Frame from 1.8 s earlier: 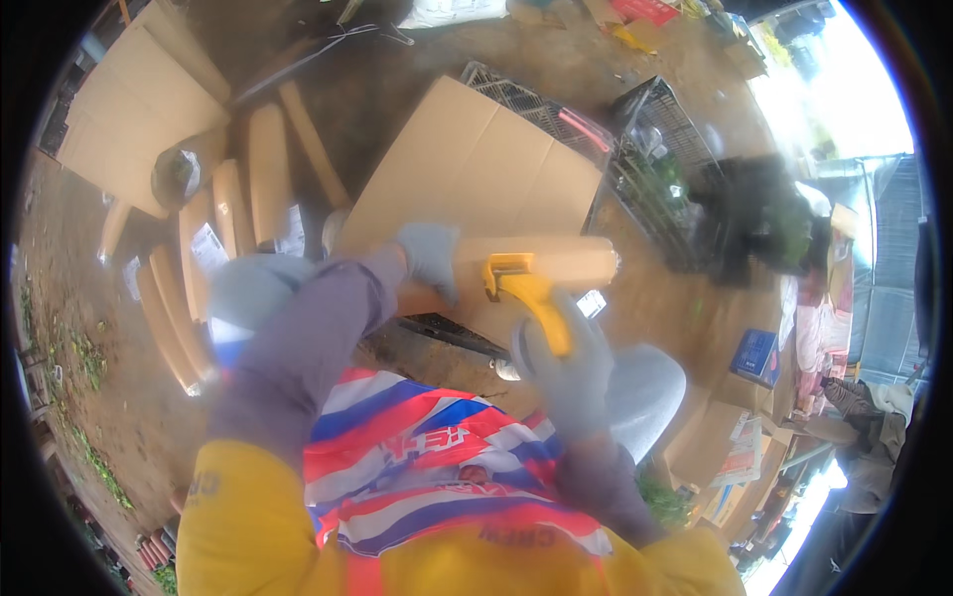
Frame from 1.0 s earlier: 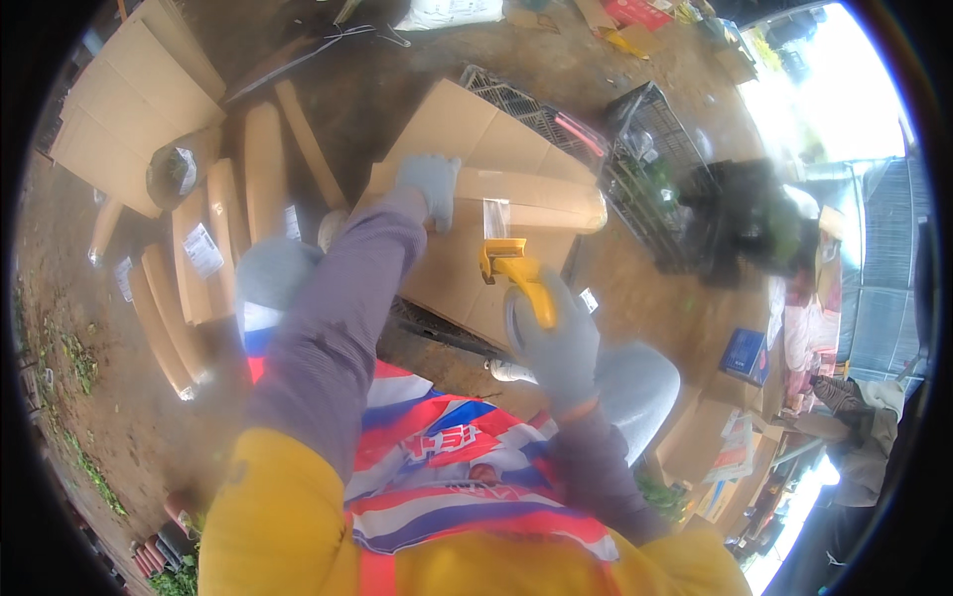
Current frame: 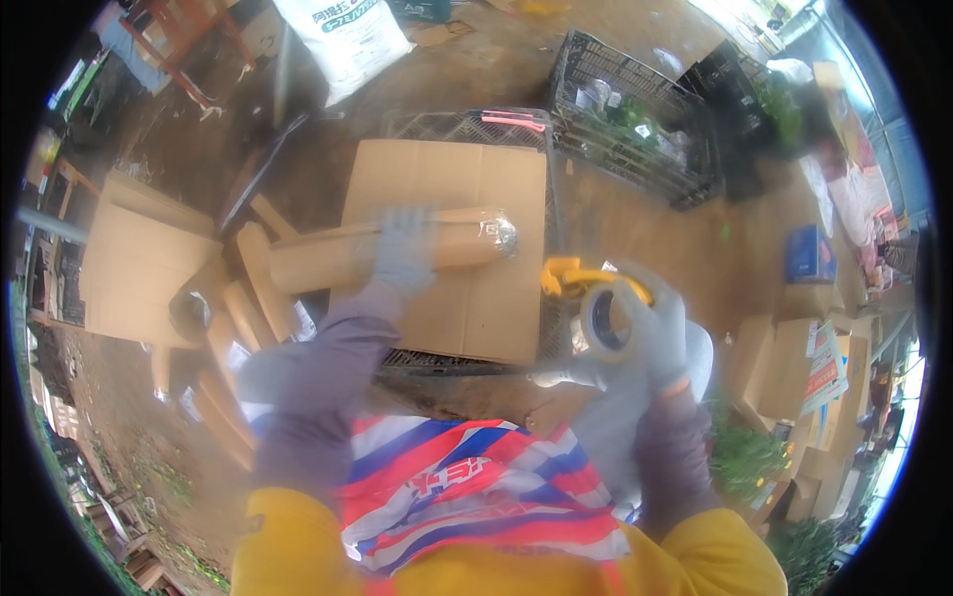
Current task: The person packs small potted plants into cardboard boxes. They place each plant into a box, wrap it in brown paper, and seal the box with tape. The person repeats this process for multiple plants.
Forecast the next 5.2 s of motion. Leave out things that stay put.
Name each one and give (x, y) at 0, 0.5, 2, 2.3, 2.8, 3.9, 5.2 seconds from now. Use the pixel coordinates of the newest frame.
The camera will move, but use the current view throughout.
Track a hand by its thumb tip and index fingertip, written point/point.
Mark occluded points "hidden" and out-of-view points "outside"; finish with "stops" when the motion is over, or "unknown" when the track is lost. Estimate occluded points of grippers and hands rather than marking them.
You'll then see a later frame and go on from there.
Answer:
rolled cardboard package: (390, 249) (385, 264) (385, 287) (374, 279) (326, 248) (446, 273) (581, 317)
yellow tape dispenser: (599, 305) (621, 231) (502, 212) stops
white shipping label: (610, 279) (610, 279) (610, 279) (610, 279) (610, 279) (651, 151) (816, 157)
left hand: (422, 261)/(425, 211) (471, 286)/(483, 236) (430, 327)/(436, 318) (441, 327)/(447, 316) (364, 337)/(369, 325) (402, 375)/(413, 362) (487, 399)/(513, 378)
right hand: (618, 292)/(622, 265) (625, 219)/(628, 201) (467, 312)/(455, 255) (474, 345)/(466, 322) (596, 302)/(594, 302) (639, 191)/(640, 186) (784, 183)/(778, 199)

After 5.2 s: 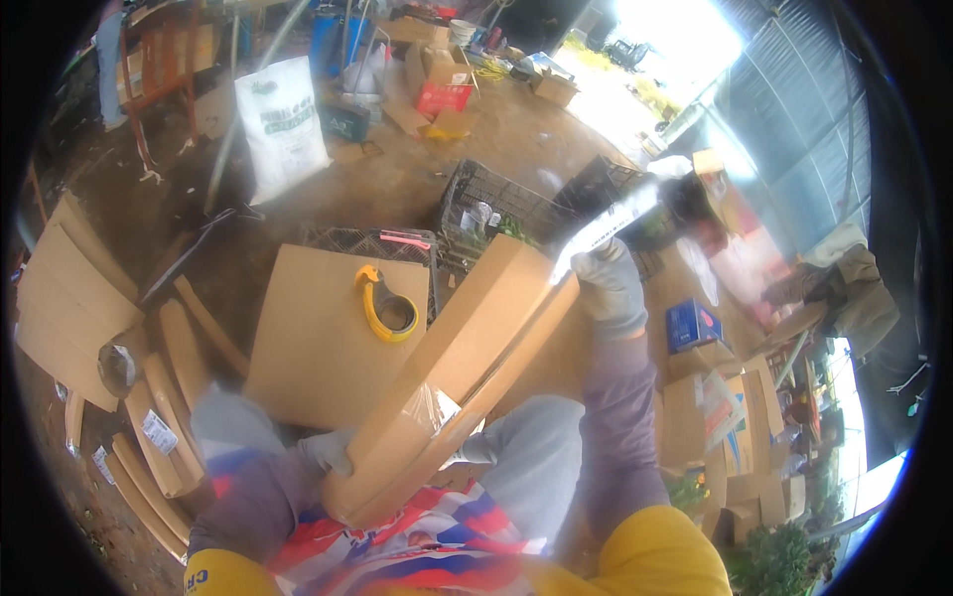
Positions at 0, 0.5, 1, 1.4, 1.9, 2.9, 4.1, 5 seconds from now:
rolled cardboard package: (451, 384) (461, 393) (456, 388) (450, 385) (368, 417) (195, 379) (112, 458) (134, 571)
white shipping label: (603, 231) (599, 246) (584, 240) (582, 233) (582, 244) (64, 263) (105, 497) outside
left hand: (379, 450)/(399, 439) (377, 452)/(399, 439) (376, 451)/(398, 435) (374, 450)/(397, 432) (371, 449)/(397, 426) (373, 387)/(359, 353) (118, 483)/(107, 459) outside/(192, 594)
right hand: (576, 253)/(577, 265) (576, 272)/(571, 253) (577, 256)/(574, 247) (574, 264)/(570, 244) (578, 268)/(576, 244) (304, 397)/(293, 293) (193, 437)/(187, 426) (203, 467)/(198, 462)

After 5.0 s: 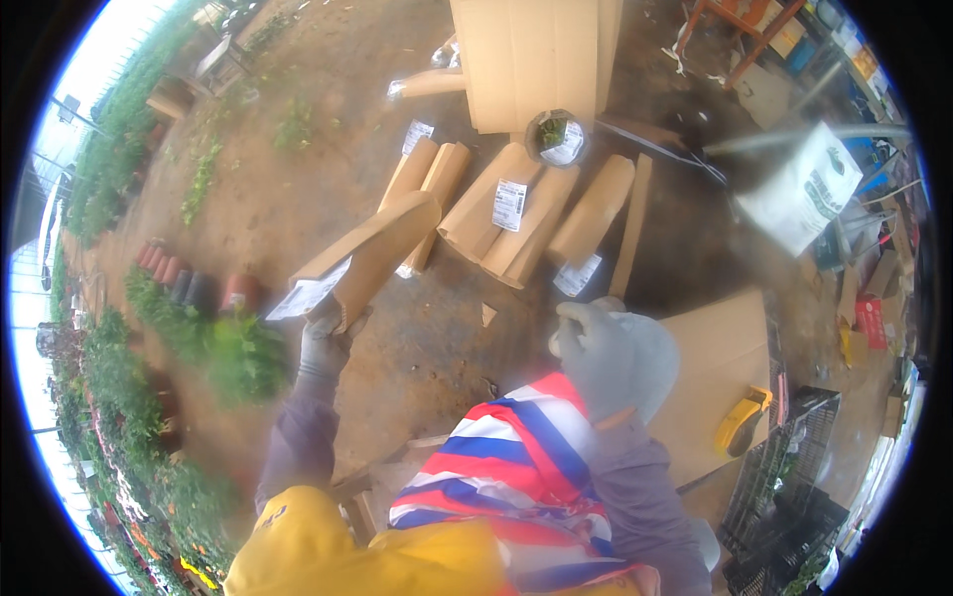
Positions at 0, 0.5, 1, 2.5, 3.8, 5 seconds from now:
rolled cardboard package: (365, 256) (421, 195) (456, 174) (459, 182) stops
white shipping label: (308, 294) (379, 209) (439, 175) (450, 211) hidden hidden
flat cardboard sheet: (700, 387) (700, 387) (700, 387) (700, 387) (677, 385) (706, 385)
left hand: (342, 315)/(345, 291) (419, 247)/(416, 238) (450, 216)/(447, 198) (486, 325)/(490, 325) (623, 348)/(616, 336) (677, 463)/(702, 433)
right hand: (568, 322)/(566, 311) (567, 325)/(565, 314) (557, 324)/(556, 310) (606, 337)/(613, 319) (643, 466)/(642, 470) (709, 514)/(712, 521)

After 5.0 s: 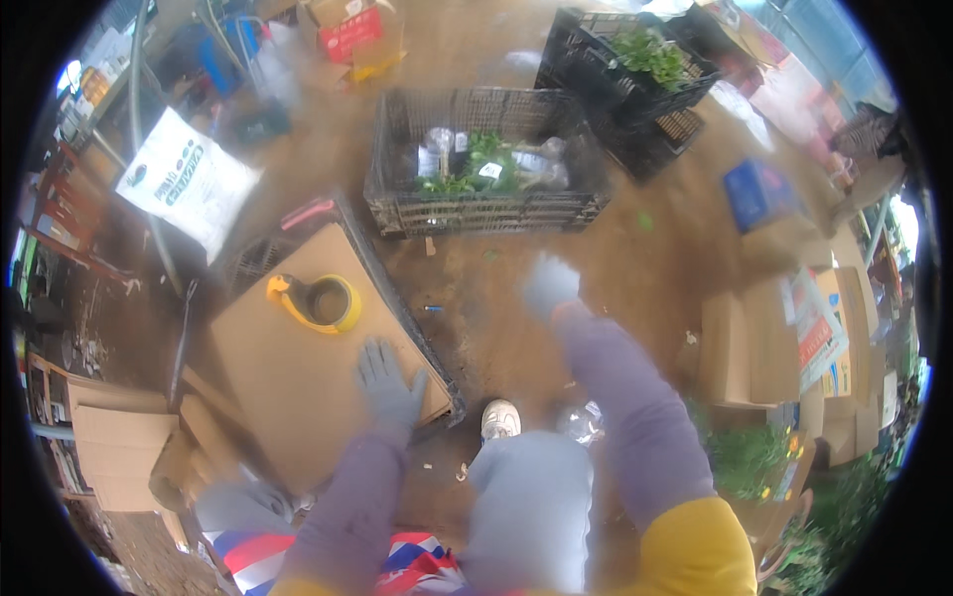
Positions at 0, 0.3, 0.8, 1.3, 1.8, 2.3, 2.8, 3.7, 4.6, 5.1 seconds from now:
black plastic crate with plants: (484, 161) (484, 161) (494, 169) (533, 222) (557, 272) (543, 271) stops
flat cardboard sheet: (325, 358) (325, 358) (325, 358) (325, 358) (325, 358) (325, 358) (330, 361) (339, 359) (335, 378) (338, 369)
left hand: (421, 372)/(383, 344) (423, 383)/(381, 351) (413, 394)/(372, 357) (411, 388)/(372, 354) (413, 381)/(375, 347) (419, 369)/(388, 336) (298, 448)/(273, 438) (305, 436)/(288, 433) (377, 488)/(355, 432) (374, 473)/(356, 430)
right hand: (520, 279)/(538, 262) (549, 210)/(564, 190) (576, 224)/(577, 225) (607, 318)/(606, 316) (621, 387)/(621, 382) (592, 475)/(594, 475) (613, 425)/(640, 392) (459, 394)/(481, 377) (465, 380)/(475, 382) (476, 384)/(476, 381)

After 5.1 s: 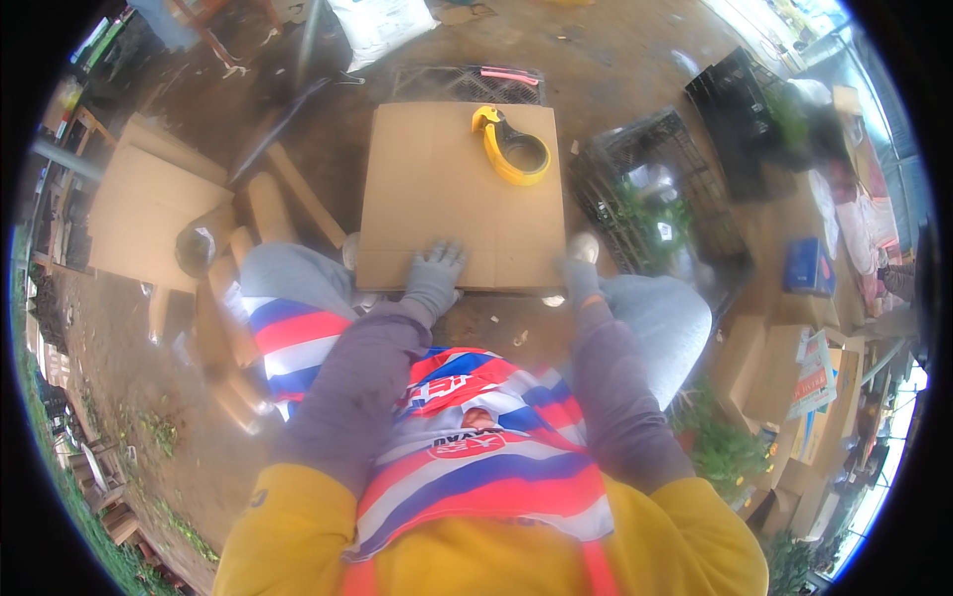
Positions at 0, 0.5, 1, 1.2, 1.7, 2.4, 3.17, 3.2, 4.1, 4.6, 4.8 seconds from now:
leafy plant with wrapped roots: (636, 197) (636, 197) (636, 197) (636, 197) (636, 198) (636, 201) (658, 197) (660, 193) (428, 199) (436, 202) (436, 202)
left hand: (457, 298)/(463, 250) (456, 286)/(463, 263) (464, 266)/(461, 258) (466, 260)/(467, 258) (453, 257)/(456, 239) (422, 296)/(428, 285) (417, 304)/(423, 292) (418, 303)/(424, 291) (446, 270)/(446, 260) (476, 293)/(480, 275) (477, 293)/(482, 275)
right hand: (558, 272)/(558, 271) (574, 269)/(574, 267) (565, 268)/(568, 267) (567, 267)/(573, 265) (622, 189)/(627, 191) (654, 199)/(647, 185) (661, 192)/(658, 188) (665, 191)/(661, 185) (455, 216)/(461, 216) (502, 191)/(519, 185) (510, 194)/(526, 185)

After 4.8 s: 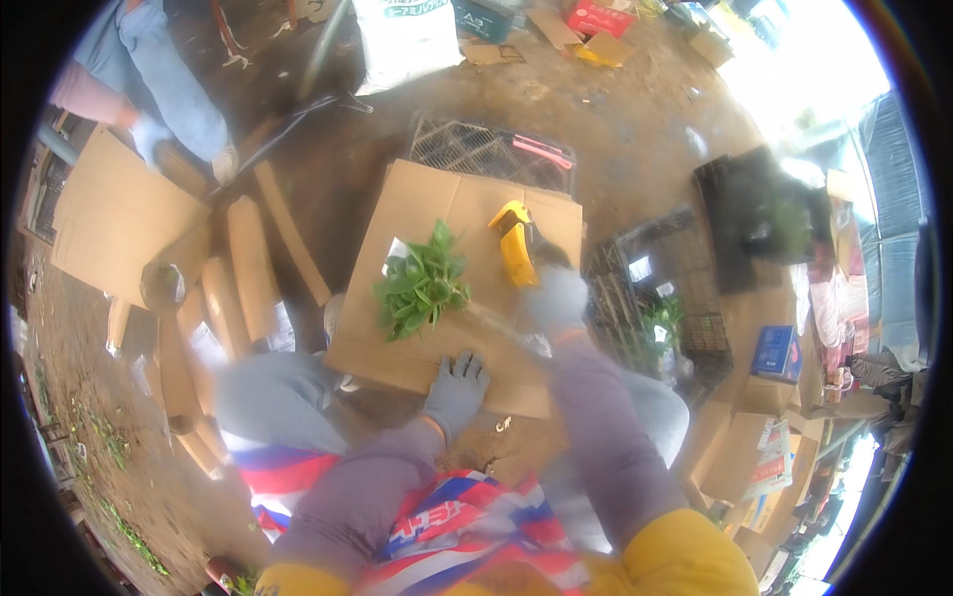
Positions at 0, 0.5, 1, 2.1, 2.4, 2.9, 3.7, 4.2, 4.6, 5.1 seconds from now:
yellow tape dispenser: (524, 247) (499, 154) stops
leafy plant with wrapped roots: (454, 298) (454, 298) (453, 298) (434, 309) (438, 313) (445, 323) (448, 324) (449, 331) (431, 331) (438, 319)
left hand: (475, 391)/(480, 370) (478, 409)/(481, 384) (480, 395)/(477, 362) (333, 321)/(376, 294) (329, 316)/(367, 294) (336, 335)/(338, 328) (479, 378)/(482, 372) (496, 370)/(496, 363) (479, 377)/(479, 366) (482, 362)/(479, 349)
right hand: (524, 292)/(541, 283) (518, 183)/(522, 170) (528, 363)/(537, 309) (512, 360)/(523, 326) (517, 364)/(526, 329) (519, 365)/(532, 314) (529, 357)/(543, 311) (532, 380)/(543, 321) (520, 380)/(525, 321) (532, 361)/(536, 318)

